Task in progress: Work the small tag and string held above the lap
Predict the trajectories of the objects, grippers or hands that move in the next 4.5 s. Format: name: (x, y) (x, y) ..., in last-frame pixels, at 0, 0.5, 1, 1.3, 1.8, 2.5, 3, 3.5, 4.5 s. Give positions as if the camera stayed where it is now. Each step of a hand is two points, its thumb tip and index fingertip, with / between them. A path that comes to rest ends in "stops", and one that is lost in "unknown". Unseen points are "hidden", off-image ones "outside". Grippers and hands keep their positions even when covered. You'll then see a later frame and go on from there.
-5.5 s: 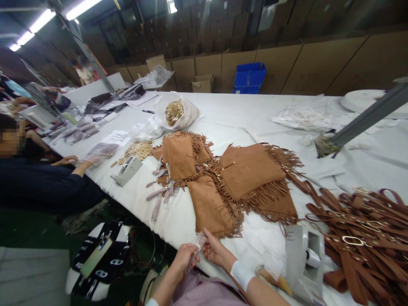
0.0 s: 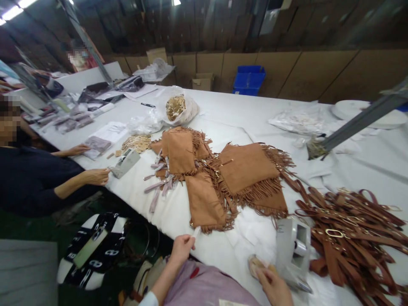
left hand: (194, 237)/(194, 247) (196, 239)/(194, 249) (196, 237)/(195, 248) (197, 236)/(196, 247) (196, 240)/(195, 231) (196, 234)/(196, 242) (200, 238)/(198, 239) (195, 233)/(190, 230) (191, 234)/(190, 241)
right hand: (256, 269)/(255, 278) (197, 233)/(198, 235) (196, 234)/(202, 245) (197, 234)/(204, 244) (197, 238)/(202, 242) (202, 229)/(203, 239) (199, 231)/(201, 229) (206, 220)/(200, 231) (203, 238)/(203, 240)

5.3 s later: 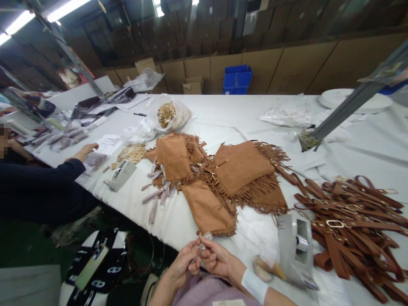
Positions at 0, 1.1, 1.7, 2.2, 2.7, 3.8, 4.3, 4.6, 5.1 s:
brown fringed suede bag: (208, 208) (208, 208) (208, 213) (208, 212) (213, 213) (210, 222) (210, 215) stops
tissue-wrapped strap with metal clasp: (201, 246) (197, 267) (210, 262) stops
small translucent paper slip: hidden hidden hidden hidden hidden (266, 238) (219, 234) (221, 239) (220, 242)
right hand: (199, 234)/(199, 245) (206, 245)/(210, 255) (218, 248)/(212, 232) (209, 242)/(208, 230) (218, 233)/(218, 235) (263, 243)/(261, 248) (215, 244)/(214, 250) (217, 245)/(215, 247) (222, 234)/(222, 244)

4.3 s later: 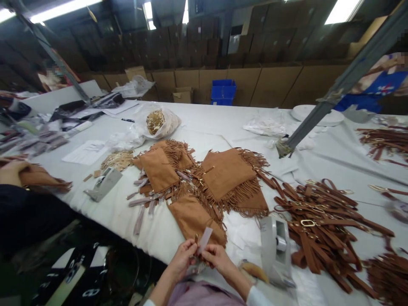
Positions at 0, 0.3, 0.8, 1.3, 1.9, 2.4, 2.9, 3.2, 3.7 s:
tissue-wrapped strap with metal clasp: (194, 269) (194, 269) (194, 269) (194, 269) (194, 269) (194, 269) (191, 270) (190, 271) (187, 273)
small translucent paper slip: (205, 239) (207, 245) (206, 247) (211, 240) (207, 239) (202, 241) (195, 247) (180, 270) (184, 273)
left hand: (198, 244)/(198, 248) (200, 247)/(199, 250) (199, 246)/(199, 252) (199, 249)/(201, 252) (199, 250)/(199, 248) (199, 256)/(196, 243) (195, 254)/(188, 242) (178, 248)/(184, 268) (186, 276)/(181, 274)
right hand: (201, 250)/(200, 256) (203, 250)/(201, 253) (208, 239)/(208, 249) (209, 235)/(210, 245) (203, 241)/(206, 251) (199, 250)/(197, 254) (195, 257)/(193, 259) (189, 269)/(189, 269) (201, 266)/(197, 259)

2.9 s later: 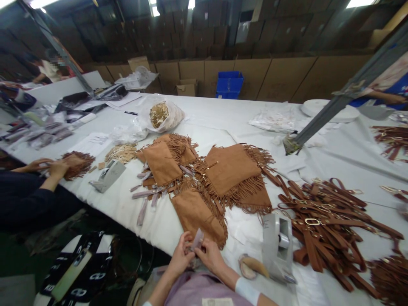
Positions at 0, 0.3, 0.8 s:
small translucent paper slip: (197, 240) (183, 261) (186, 263)
left hand: (197, 247)/(191, 235) (181, 240)/(187, 259) (189, 267)/(183, 265)
right hand: (198, 249)/(195, 251) (191, 260)/(191, 260) (203, 257)/(199, 251)

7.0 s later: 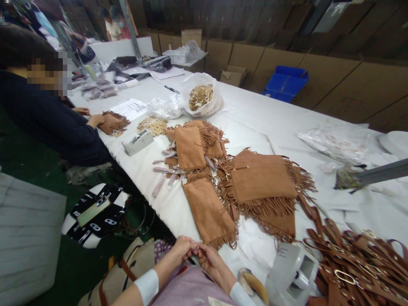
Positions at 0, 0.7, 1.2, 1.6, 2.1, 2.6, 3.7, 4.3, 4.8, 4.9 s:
tissue-wrapped strap with metal clasp: (194, 250) (197, 247) (197, 248) (191, 249) (202, 245) (202, 245) (200, 249) stops
left hand: (197, 244)/(197, 250) (199, 244)/(200, 253) (196, 248)/(204, 246) (177, 253)/(184, 248) (205, 239)/(202, 250) (201, 243)/(201, 250) (199, 248)/(192, 256) stops
right hand: (197, 243)/(197, 244) (199, 243)/(201, 243) (200, 237)/(203, 242) (201, 236)/(204, 246) (205, 235)/(207, 245) (204, 235)/(207, 246) outside outside outside outside

